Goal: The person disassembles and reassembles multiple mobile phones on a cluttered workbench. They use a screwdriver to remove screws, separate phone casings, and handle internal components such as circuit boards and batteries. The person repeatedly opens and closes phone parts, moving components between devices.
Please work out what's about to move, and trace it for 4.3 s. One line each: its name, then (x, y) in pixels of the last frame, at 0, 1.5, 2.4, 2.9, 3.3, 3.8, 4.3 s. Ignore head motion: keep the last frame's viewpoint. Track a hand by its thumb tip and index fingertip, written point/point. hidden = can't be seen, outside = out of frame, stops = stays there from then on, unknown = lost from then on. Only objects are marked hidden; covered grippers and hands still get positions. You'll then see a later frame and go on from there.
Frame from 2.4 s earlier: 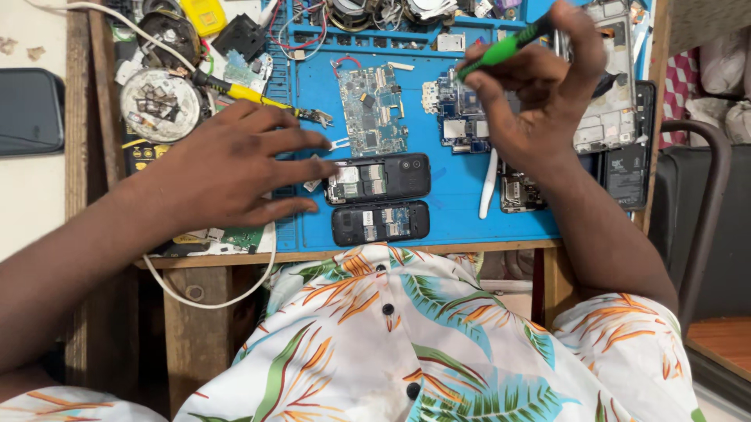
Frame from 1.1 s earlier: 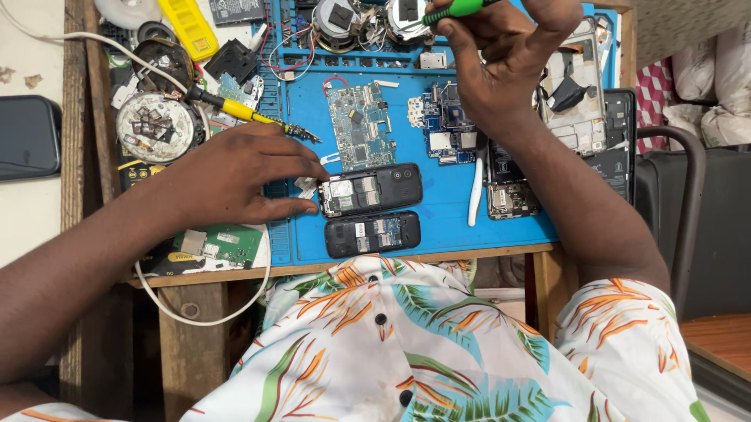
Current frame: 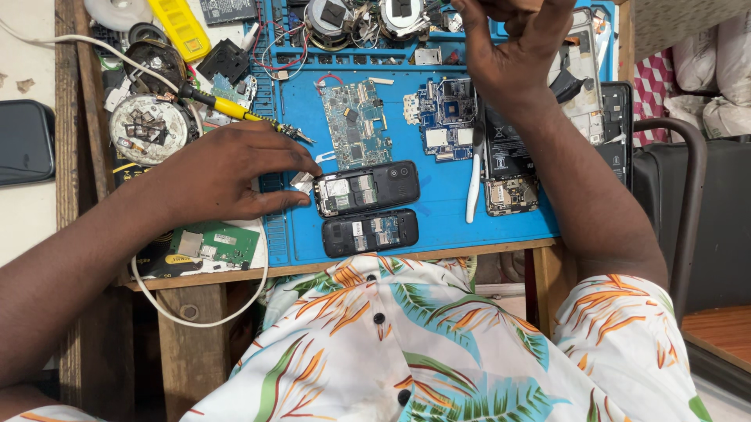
green and black screwdriver: hidden (425, 139) (421, 140) (426, 132) (420, 138) (414, 154) (401, 161)
black phone with rear camera and open back: (366, 189) (365, 185) (363, 148) (366, 153) stops
left hand: (300, 206)/(312, 174) (313, 216)/(319, 179) (323, 194)/(320, 168) (322, 203)/(330, 182) stops
right hand: outside (418, 166)/(464, 89) (410, 166)/(457, 102) (415, 155)/(467, 95) (406, 160)/(454, 104) (404, 171)/(437, 135) (400, 175)/(419, 147)

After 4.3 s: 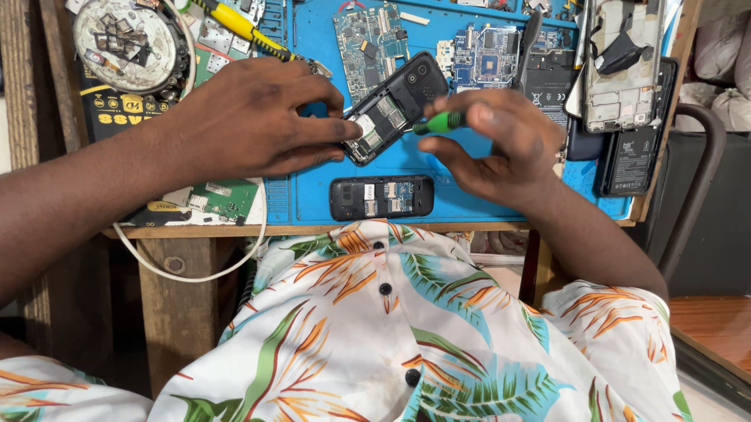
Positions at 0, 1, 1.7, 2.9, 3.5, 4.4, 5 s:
green and black screwdriver: (441, 122) (439, 120) (440, 124) (435, 125) (428, 139) (425, 145) (427, 145)
right hand: (429, 139)/(478, 108) (423, 139)/(465, 104) (413, 145)/(460, 108) (412, 139)/(453, 111) (406, 162)/(442, 134) (401, 168)/(437, 143) (408, 166)/(449, 143)

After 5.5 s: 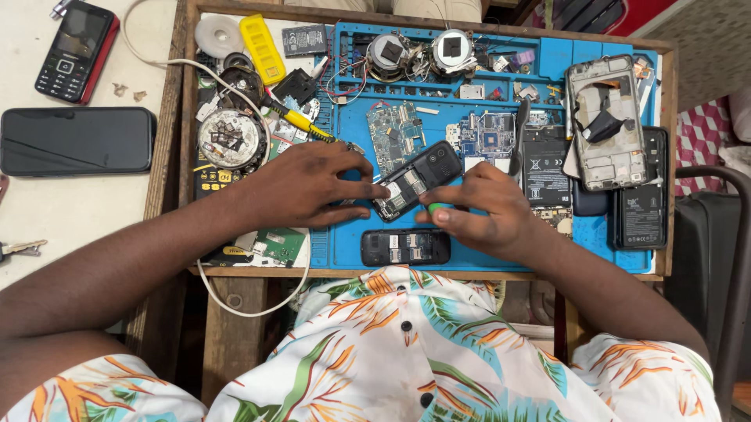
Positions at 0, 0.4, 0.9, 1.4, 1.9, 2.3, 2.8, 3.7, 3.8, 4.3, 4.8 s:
green and black screwdriver: (434, 210) (432, 206) (438, 208) (438, 201) (440, 201) (437, 192) stops
right hand: (425, 221)/(435, 212) (428, 219)/(441, 197) (428, 220)/(445, 195) (440, 211)/(446, 197) (433, 212)/(450, 196) (433, 212)/(447, 186) (427, 215)/(451, 184) (432, 214)/(448, 185) (433, 209)/(445, 189) (434, 222)/(436, 200) (425, 223)/(447, 190)

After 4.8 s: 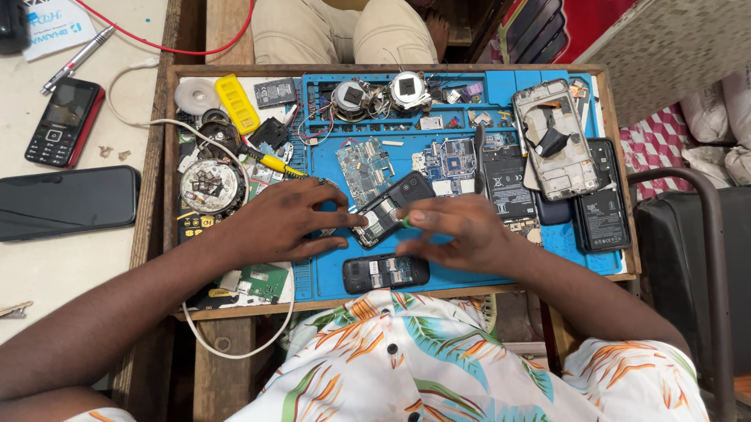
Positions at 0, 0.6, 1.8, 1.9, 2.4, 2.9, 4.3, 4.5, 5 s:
green and black screwdriver: (407, 222) (405, 221) (406, 219) (407, 226) (411, 223) (419, 225) (478, 127) (465, 126) (455, 132)
right hand: (405, 249)/(415, 215) (409, 240)/(415, 216) (412, 243)/(416, 215) (405, 239)/(414, 216) (407, 247)/(416, 214) (405, 243)/(424, 209) (474, 143)/(519, 101) (467, 137)/(506, 105) (484, 134)/(506, 114)

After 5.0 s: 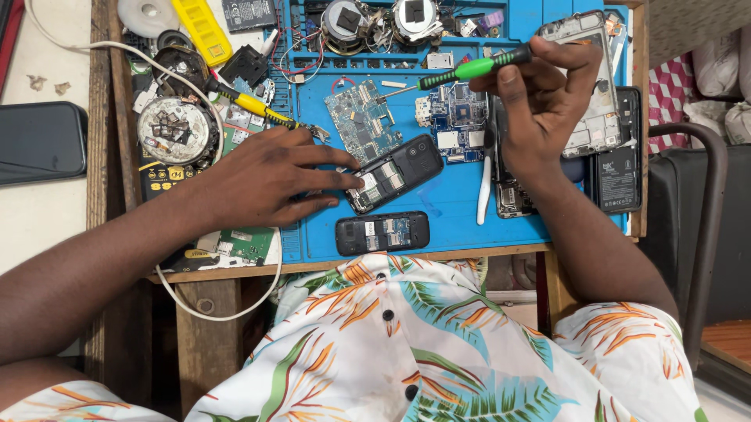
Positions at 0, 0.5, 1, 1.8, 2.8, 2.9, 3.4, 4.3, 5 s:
green and black screwdriver: (472, 70) (462, 100) (462, 90) outside outside outside outside outside outside
right hand: (507, 75)/(539, 50) (493, 88)/(508, 78) (457, 102)/(504, 66) outside outside outside outside outside outside

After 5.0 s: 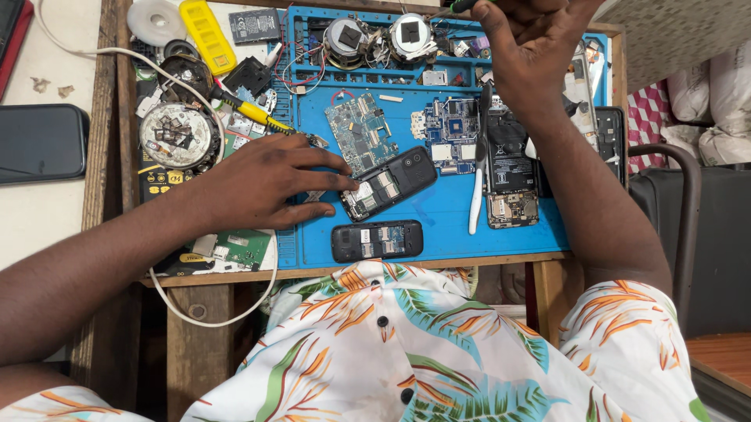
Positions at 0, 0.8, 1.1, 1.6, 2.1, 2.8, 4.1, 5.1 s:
right hand: (487, 16)/outside (495, 5)/outside outside (503, 4)/outside (499, 7)/outside (482, 12)/outside (481, 10)/outside (499, 11)/(525, 21)

